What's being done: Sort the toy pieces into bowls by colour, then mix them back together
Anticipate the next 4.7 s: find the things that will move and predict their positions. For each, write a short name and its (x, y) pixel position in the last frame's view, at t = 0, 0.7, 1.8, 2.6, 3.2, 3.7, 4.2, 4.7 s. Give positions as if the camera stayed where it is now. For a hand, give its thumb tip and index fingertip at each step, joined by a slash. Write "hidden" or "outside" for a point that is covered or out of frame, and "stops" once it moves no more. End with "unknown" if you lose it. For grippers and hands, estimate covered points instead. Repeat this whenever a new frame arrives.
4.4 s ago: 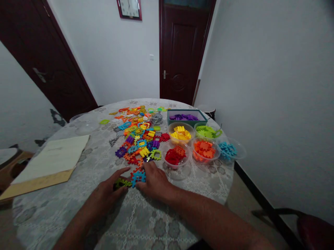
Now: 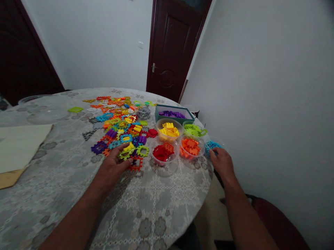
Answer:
lime green toy piece: (127, 151) (128, 154) (136, 151) hidden hidden hidden hidden hidden
red toy frame piece: (136, 163) (136, 163) (136, 163) (134, 168) (171, 146) (165, 150) hidden hidden
purple gear piece: hidden hidden (132, 162) (134, 162) (135, 162) (133, 162) (140, 162) (145, 173)
left hand: (135, 159)/(130, 145) (136, 161)/(131, 145) (140, 164)/(133, 142) (140, 161)/(138, 156) (138, 159)/(135, 156) (136, 157)/(134, 157) (140, 160)/(143, 158) (145, 169)/(145, 167)
right hand: (211, 150)/(211, 152) (208, 153)/(208, 150) (148, 149)/(146, 150) (149, 161)/(147, 156) (177, 149)/(173, 147) (173, 151)/(170, 149) (164, 166)/(161, 163) (152, 172)/(148, 172)

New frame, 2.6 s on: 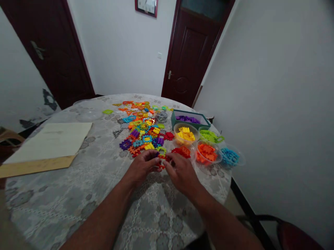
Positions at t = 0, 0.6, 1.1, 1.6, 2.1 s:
red toy frame piece: (162, 162) (192, 148) (186, 152) hidden hidden
purple gear piece: (157, 159) (158, 159) (157, 158) (162, 160) (167, 170)
left hand: (163, 159)/(161, 154) (161, 157)/(158, 154) (160, 155)/(156, 154) (163, 158)/(164, 156) (166, 167)/(166, 165)
right hand: (171, 159)/(169, 155) (196, 152)/(193, 149) (192, 154)/(188, 152) (185, 166)/(181, 162) (174, 170)/(170, 169)

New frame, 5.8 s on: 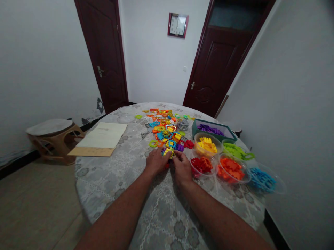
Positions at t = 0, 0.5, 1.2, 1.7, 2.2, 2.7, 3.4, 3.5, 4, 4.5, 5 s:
bunch of mixed toy pieces: (167, 151) (161, 151) (159, 152) (159, 154) (159, 153) (151, 149) stops
small orange toy piece: hidden hidden hidden hidden hidden (166, 166) (171, 162) (189, 154) hidden hidden hidden
orange square toy piece: hidden (160, 165) (159, 174) (159, 174) (159, 174) (159, 174) (159, 174) (159, 174) (159, 174) (156, 174) (163, 176)
right hand: (173, 157)/(172, 151) (163, 149)/(164, 145) (164, 149)/(165, 143) (166, 149)/(166, 144) (165, 149)/(165, 145) (165, 167)/(165, 162) (176, 165)/(171, 161) (195, 159)/(191, 153) (222, 162)/(218, 158) (158, 181)/(159, 177) (163, 184)/(163, 183)

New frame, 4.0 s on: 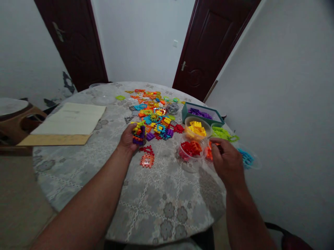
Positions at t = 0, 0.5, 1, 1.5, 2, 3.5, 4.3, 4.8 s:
bunch of mixed toy pieces: (139, 134) (139, 135) (139, 134) (138, 132) (139, 134) (153, 144) (151, 145) (150, 143)
orange square toy piece: (147, 160) (143, 161) (150, 163) (218, 147) hidden hidden hidden hidden
red triangle toy piece: (147, 149) (147, 149) (147, 149) (147, 149) (147, 149) (178, 129) hidden hidden
lime green toy piece: hidden hidden hidden hidden hidden hidden (170, 132) (215, 125)
left hand: (138, 124)/(138, 125) (138, 124)/(138, 125) (138, 125)/(138, 124) (138, 125)/(138, 124) (139, 125)/(138, 125) (157, 131)/(157, 130) (155, 133)/(158, 132) (154, 132)/(155, 131)
right hand: (212, 145)/(208, 141) (145, 168)/(146, 164) (151, 171)/(151, 170) (227, 147)/(225, 146) (154, 163)/(147, 153) (177, 136)/(174, 129) (179, 136)/(177, 135) (221, 127)/(219, 125)

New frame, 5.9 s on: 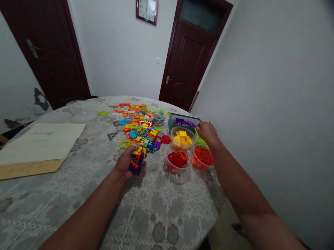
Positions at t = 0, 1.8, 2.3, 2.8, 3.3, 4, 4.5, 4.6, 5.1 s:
purple toy piece: hidden hidden hidden hidden (143, 160) (183, 123) hidden hidden hidden
lime green toy piece: hidden hidden hidden hidden hidden hidden (147, 153) (149, 152) (201, 133)
left hand: (140, 147)/(143, 146) (140, 148)/(143, 146) (140, 147)/(143, 147) (141, 147)/(142, 149) (140, 146)/(140, 146) (142, 148)/(145, 148) (145, 149)/(148, 149) (145, 149)/(148, 149) (148, 150)/(149, 150)
right hand: (198, 129)/(198, 129) (198, 129)/(198, 128) (166, 157)/(162, 150) (137, 169)/(141, 158) (151, 163)/(148, 160) (188, 123)/(186, 121) (150, 159)/(148, 152) (152, 157)/(150, 151) (204, 134)/(203, 130)

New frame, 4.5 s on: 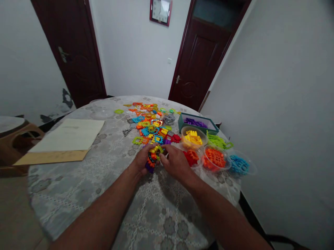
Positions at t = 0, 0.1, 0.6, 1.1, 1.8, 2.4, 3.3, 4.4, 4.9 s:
lime green toy piece: (159, 149) (160, 149) (213, 133) (211, 137) hidden hidden hidden hidden hidden
yellow toy piece: hidden hidden hidden (157, 150) (160, 153) (175, 145) (192, 135) stops
orange toy piece: hidden hidden hidden hidden hidden hidden hidden (151, 155) (175, 152)
left hand: (157, 145)/(159, 145) (157, 145)/(159, 145) (160, 146)/(160, 146) (159, 142)/(162, 149) (159, 143)/(164, 155) (155, 140)/(161, 150) (160, 153)/(160, 150) (150, 139)/(155, 146) (157, 145)/(158, 149)
right hand: (161, 155)/(159, 148) (164, 153)/(161, 147) (215, 135)/(215, 130) (216, 137)/(211, 134) (163, 154)/(159, 148) (179, 147)/(175, 141) (170, 142)/(169, 143) (159, 152)/(153, 148) (156, 162)/(154, 158)

